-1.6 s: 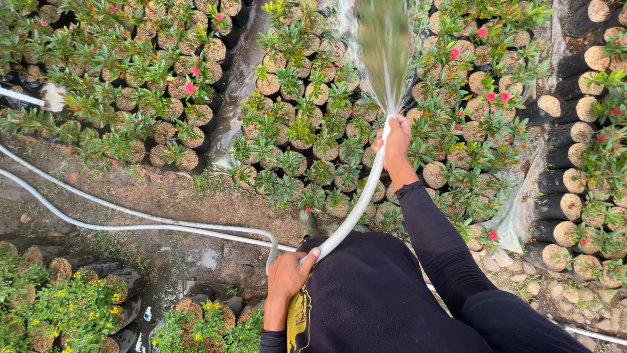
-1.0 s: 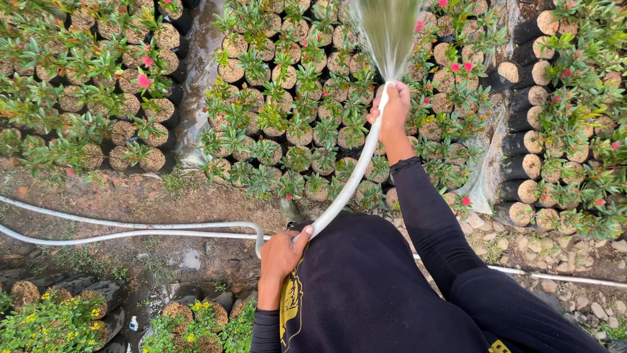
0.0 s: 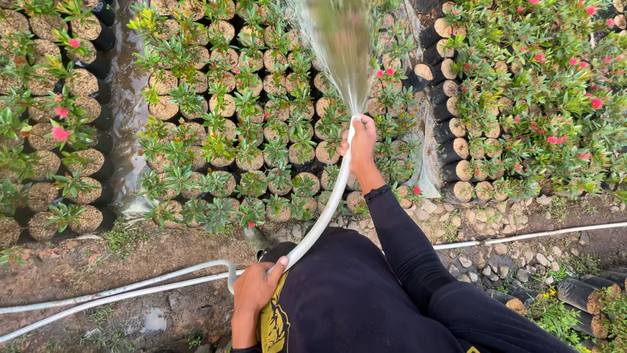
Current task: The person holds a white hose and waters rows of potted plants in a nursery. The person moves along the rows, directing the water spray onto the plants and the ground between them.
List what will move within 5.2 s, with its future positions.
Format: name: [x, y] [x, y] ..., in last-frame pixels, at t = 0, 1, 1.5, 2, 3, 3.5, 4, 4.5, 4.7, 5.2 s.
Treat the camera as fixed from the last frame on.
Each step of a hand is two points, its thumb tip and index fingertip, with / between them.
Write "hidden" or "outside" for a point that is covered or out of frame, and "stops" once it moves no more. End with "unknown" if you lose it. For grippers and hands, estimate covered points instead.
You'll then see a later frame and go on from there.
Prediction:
white garden hose: [325, 218] [336, 234] [326, 224] [320, 227] [344, 222] [349, 219] [371, 225] [406, 229] [420, 231] [447, 243]
left hand: [285, 258]/[277, 275] [293, 273]/[284, 286] [284, 271]/[278, 288] [281, 277]/[274, 293] [298, 261]/[287, 276] [305, 261]/[296, 275] [334, 257]/[321, 269] [374, 260]/[358, 272] [392, 261]/[375, 274] [429, 278]/[406, 289]
right hand: [357, 121]/[355, 119] [364, 144]/[363, 142] [350, 130]/[348, 129] [339, 133]/[336, 132] [378, 133]/[377, 132] [381, 131]/[379, 130] [410, 131]/[410, 129] [435, 142]/[434, 140] [448, 143]/[446, 140] [472, 154]/[470, 152]

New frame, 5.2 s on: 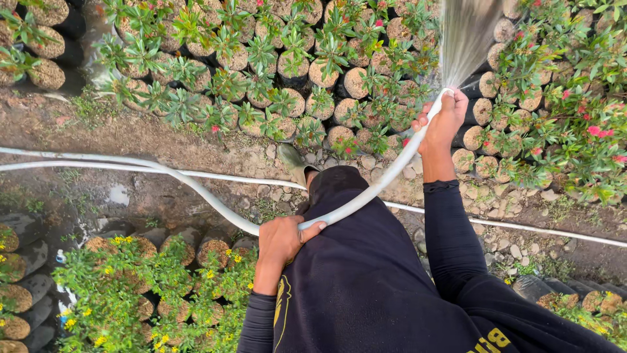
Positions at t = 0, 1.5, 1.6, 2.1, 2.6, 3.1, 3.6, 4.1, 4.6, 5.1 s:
white garden hose: [368, 194] [583, 287] [604, 285] outside [626, 287] [592, 284] [582, 239] [603, 223] stops
left hand: [324, 224]/[303, 228] [587, 335]/[561, 337] [607, 332]/[583, 336] outside outside/[613, 340] [586, 340]/[568, 340] [535, 289]/[527, 298] [569, 275]/[557, 284] [586, 272]/[571, 279] [585, 275]/[570, 281]
right hand: [450, 96]/[449, 92] [604, 186]/[596, 184] [614, 189]/[607, 187] outside/[622, 218] outside/[625, 195] [607, 186]/[598, 186] outside outside outside outside/[626, 125]

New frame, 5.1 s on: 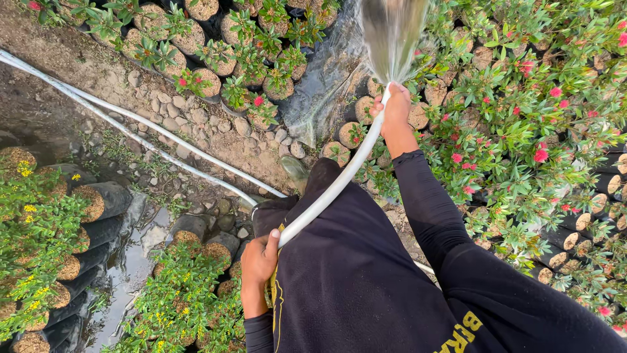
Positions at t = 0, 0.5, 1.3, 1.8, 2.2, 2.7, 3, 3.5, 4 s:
white garden hose: [338, 185] [352, 176] [355, 175] [341, 189] [317, 178] [217, 127] [154, 101] [94, 64] outside
left hand: [276, 230]/[277, 243] [289, 216]/[286, 227] [294, 216]/[292, 230] [280, 232]/[278, 243] [250, 219]/[251, 233] [110, 159]/[127, 180] [28, 130]/[57, 154] outside outside
right hand: [394, 85]/[393, 87] [423, 76]/[421, 75] [424, 73]/[421, 72] [393, 94]/[393, 94] [381, 85]/[378, 85] [312, 37]/[311, 38] [268, 6]/[268, 8] outside outside

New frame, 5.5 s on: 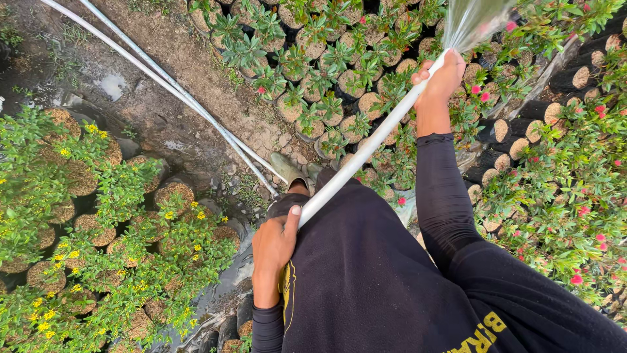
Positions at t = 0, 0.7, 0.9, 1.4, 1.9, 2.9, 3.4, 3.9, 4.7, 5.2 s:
white garden hose: [357, 162] [348, 172] [344, 176] [333, 189] [328, 198] [327, 213] [348, 201] [365, 188] [377, 180] [384, 172]
left hand: [295, 207]/[294, 224] [291, 220]/[291, 234] [289, 228]/[290, 242] [282, 246]/[283, 260] [277, 258]/[281, 270] [282, 281]/[290, 299] [303, 260]/[302, 268] [319, 246]/[317, 255] [329, 233]/[325, 243] [331, 228]/[327, 240]
right hand: [455, 53]/[449, 50] [428, 57]/[422, 54] [418, 60]/[413, 57] [389, 72]/[385, 72] [371, 82]/[367, 81] [350, 100]/[347, 101] [390, 82]/[385, 83] [427, 71]/[419, 68] [459, 60]/[451, 58] [472, 56]/[465, 53]

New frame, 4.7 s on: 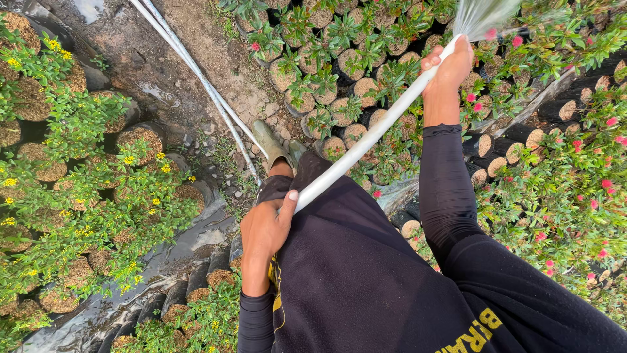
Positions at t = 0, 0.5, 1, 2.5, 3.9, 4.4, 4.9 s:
white garden hose: [358, 151] [367, 143] [353, 156] [294, 204] [324, 208] [353, 244] [392, 294]
left hand: [294, 192]/[288, 207] [297, 188]/[291, 203] [285, 202]/[281, 215] [238, 267]/[247, 281] [301, 254]/[306, 263] [333, 297]/[335, 299] [377, 352]/[375, 350]
right hand: [468, 41]/[460, 38] [482, 39]/[475, 35] [449, 41]/[438, 42] [316, 75]/[310, 80] [310, 82]/[315, 88] [341, 128]/[343, 132] [380, 195]/[381, 195]

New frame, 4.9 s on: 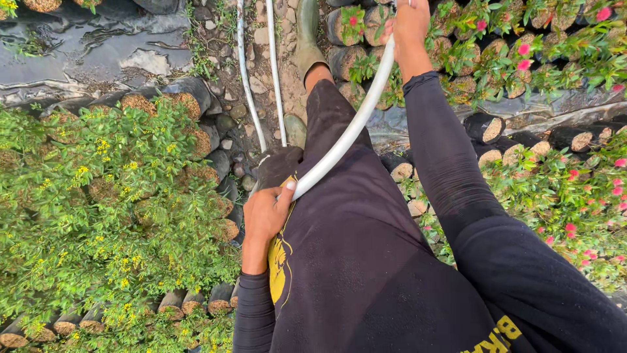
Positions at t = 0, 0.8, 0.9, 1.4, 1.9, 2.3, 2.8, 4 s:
white garden hose: [348, 138] [357, 203] [359, 199] [363, 193] [352, 239] [348, 268] [358, 286] [375, 314]
left hand: [292, 183]/[288, 193] [304, 241]/[297, 243] [307, 238]/[300, 240] [314, 230]/[306, 231] [303, 275]/[296, 270] [294, 303]/[287, 295] [302, 313]/[293, 305] [328, 319]/[310, 324]
right hand: outside/[404, 4] [395, 94]/[396, 95] [398, 89]/[399, 90] [428, 55]/[425, 54] [426, 109]/[422, 106] [432, 166]/[429, 160] [447, 200]/[444, 195] [458, 246]/[455, 242]

